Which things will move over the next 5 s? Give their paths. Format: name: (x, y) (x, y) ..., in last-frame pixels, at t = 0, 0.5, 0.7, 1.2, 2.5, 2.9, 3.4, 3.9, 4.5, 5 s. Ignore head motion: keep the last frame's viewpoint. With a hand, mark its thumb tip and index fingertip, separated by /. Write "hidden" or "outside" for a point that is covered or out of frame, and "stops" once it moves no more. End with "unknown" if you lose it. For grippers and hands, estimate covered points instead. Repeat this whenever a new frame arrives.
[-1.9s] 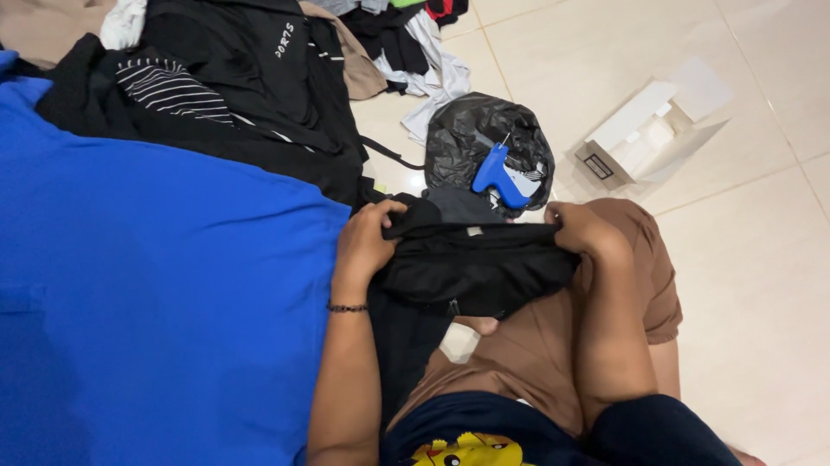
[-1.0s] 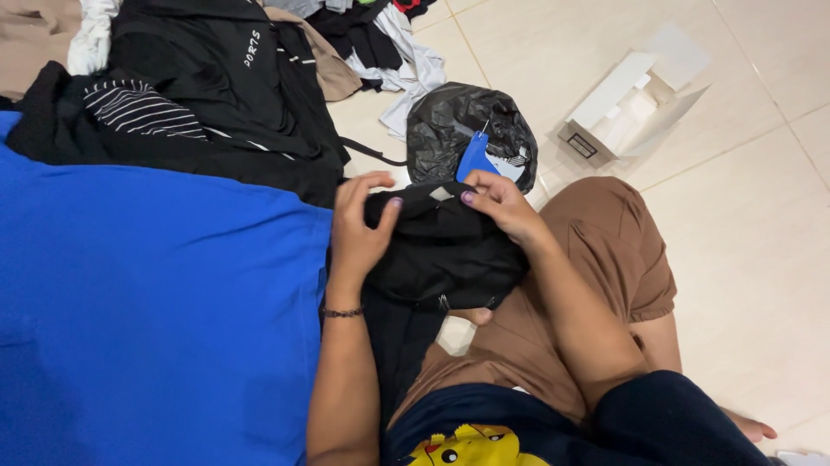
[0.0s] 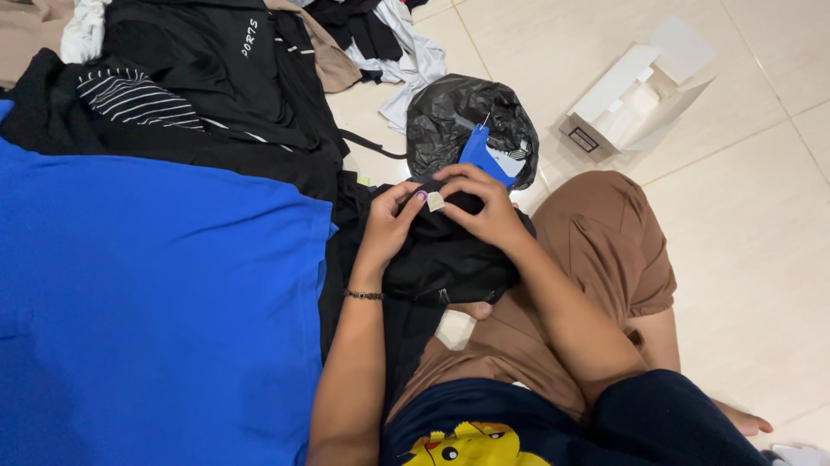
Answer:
black garment: (451, 252) (450, 253) (449, 254) (448, 254) (472, 269) (470, 274) (473, 265) (468, 277) (479, 338) (440, 261)
dark gray garment: (443, 204) (443, 204) (443, 204) (443, 204) (443, 204) (443, 204) (451, 179) (436, 203) (423, 158) (379, 134)
left hand: (424, 193)/(432, 192) (426, 196)/(433, 197) (424, 193)/(431, 195) (413, 187)/(421, 188) (451, 313)/(467, 305) (440, 301)/(441, 254) (432, 273)/(410, 270) (432, 303)/(420, 278) (451, 354)/(472, 356) (411, 206)/(419, 206)
right hand: (439, 203)/(437, 199) (431, 219)/(439, 205) (438, 213)/(440, 207) (441, 223)/(438, 209) (514, 186)/(512, 191) (459, 252)/(454, 193) (483, 157)/(496, 141) (446, 248)/(449, 184) (437, 136)/(437, 102) (451, 163)/(425, 210)

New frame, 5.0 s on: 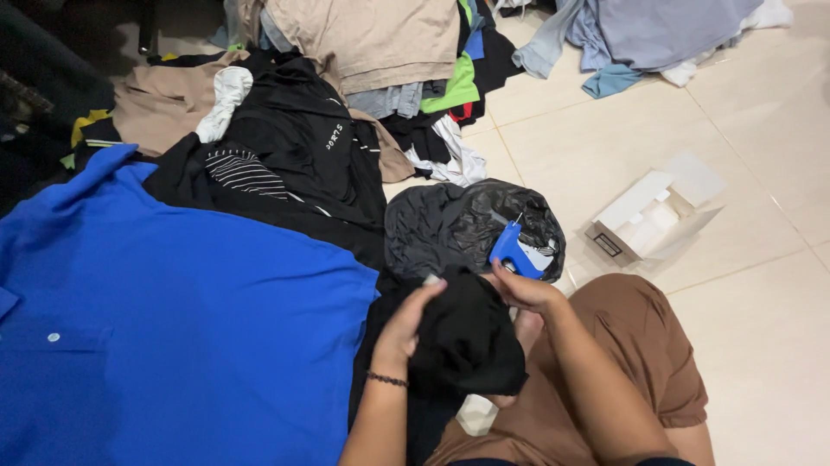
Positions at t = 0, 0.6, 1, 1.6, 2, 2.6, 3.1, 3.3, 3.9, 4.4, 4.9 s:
black garment: (467, 337) (470, 318) (472, 341) (481, 343) (480, 333) (485, 345) (472, 337) (474, 328) (479, 323) (476, 328) (477, 332)
left hand: (445, 282)/(451, 285) (420, 274)/(412, 266) (416, 278)/(419, 268) (452, 331)/(435, 302) (439, 264)/(446, 261) (452, 303)/(450, 301) (447, 253)/(451, 255) (450, 253)/(453, 246) (443, 256)/(455, 230) (455, 263)/(459, 228) (451, 281)/(446, 274)
right hand: (485, 248)/(457, 287) (511, 236)/(506, 230) (503, 289)/(513, 285) (507, 261)/(503, 261) (519, 261)/(506, 254) (536, 310)/(525, 307) (528, 275)/(526, 287) (546, 251)/(545, 250) (544, 256)/(550, 253) (540, 248)/(542, 246) (536, 254)/(540, 249)

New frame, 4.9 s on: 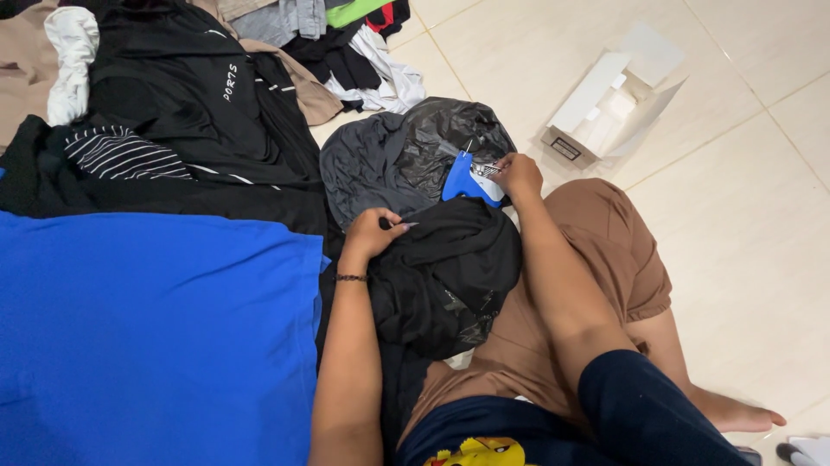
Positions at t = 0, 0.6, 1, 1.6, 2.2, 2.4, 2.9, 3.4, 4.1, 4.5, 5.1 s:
blue tagging gun: (467, 180) (467, 180) (467, 180) (467, 180) (467, 180) (467, 180) (467, 180) (457, 178) (456, 182) (454, 204) (452, 204)
black-and-white striped hang tag: (488, 170) (494, 154) (453, 211) (431, 223) (434, 233) (431, 234) stops
left hand: (407, 228)/(400, 221) (390, 191)/(391, 191) (398, 193)/(398, 191) (405, 196)/(403, 194) (423, 221)/(419, 215) (420, 215)/(415, 213) (416, 212)/(411, 209) stops
right hand: (493, 176)/(496, 170) (505, 142)/(499, 131) (457, 182)/(450, 176) (431, 205)/(434, 199) (424, 207)/(428, 190) (423, 207)/(425, 193) (437, 195)/(435, 188) (460, 203)/(480, 173) (449, 204)/(449, 186) (439, 208)/(448, 223) (437, 209)/(446, 220)

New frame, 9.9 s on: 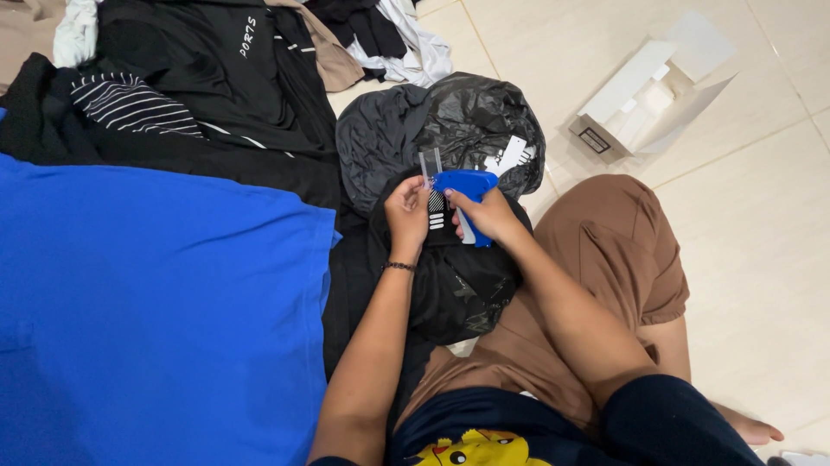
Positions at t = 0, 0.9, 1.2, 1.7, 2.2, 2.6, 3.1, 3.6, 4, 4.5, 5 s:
blue tagging gun: (467, 190) (483, 185) (483, 183) (474, 184) (477, 177) (495, 165) (485, 172) (469, 181) (493, 154) (487, 161) (450, 187)
black-and-white striped hang tag: (436, 207) (423, 201) (425, 201) (429, 196) (447, 185) hidden hidden hidden (426, 202) (424, 210) (422, 218)
left hand: (427, 187)/(424, 176) (412, 182)/(411, 175) (415, 181)/(413, 176) (432, 190)/(427, 181) (441, 183)/(438, 179) (453, 193)/(458, 183) (437, 187)/(449, 179) (444, 185)/(439, 185) (453, 208)/(458, 209) (429, 198)/(425, 187) (391, 181)/(405, 173)
right hand: (447, 194)/(452, 206) (460, 186)/(465, 202) (459, 184)/(466, 200) (452, 182)/(457, 195) (448, 177)/(456, 182) (475, 158)/(470, 172) (447, 168)/(463, 167) (439, 186)/(454, 173) (486, 154)/(499, 142) (447, 168)/(460, 158) (433, 197)/(436, 207)

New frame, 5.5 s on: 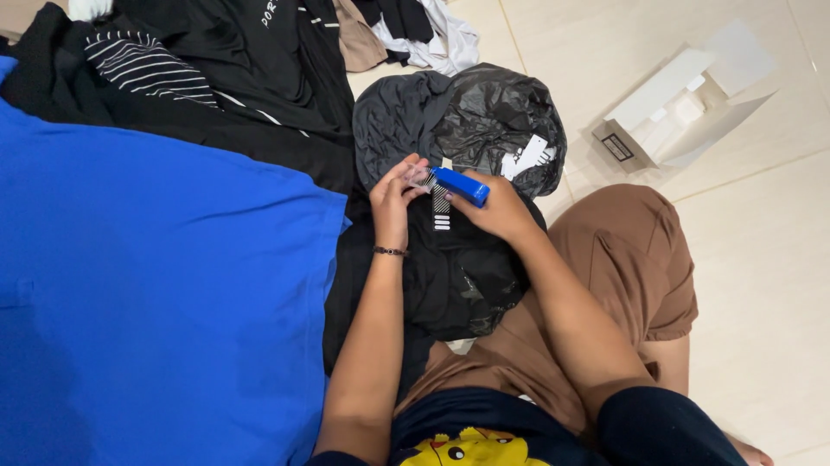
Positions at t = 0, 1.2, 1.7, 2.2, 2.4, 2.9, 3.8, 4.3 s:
blue tagging gun: (460, 186) (447, 192) (451, 194) (455, 189) (456, 187) (483, 175) (487, 177) (483, 170)
left hand: (408, 178)/(415, 157) (427, 190)/(411, 156) (425, 190)/(411, 154) (429, 188)/(411, 152) (438, 194)/(415, 156) (400, 183)/(404, 163) (430, 188)/(426, 174) (449, 204)/(441, 189)
right hand: (452, 200)/(457, 194) (438, 207)/(449, 190) (441, 209)/(448, 189) (444, 203)/(450, 195) (446, 201)/(452, 194) (456, 169)/(458, 181) (465, 168)/(459, 193) (460, 196)/(469, 172)

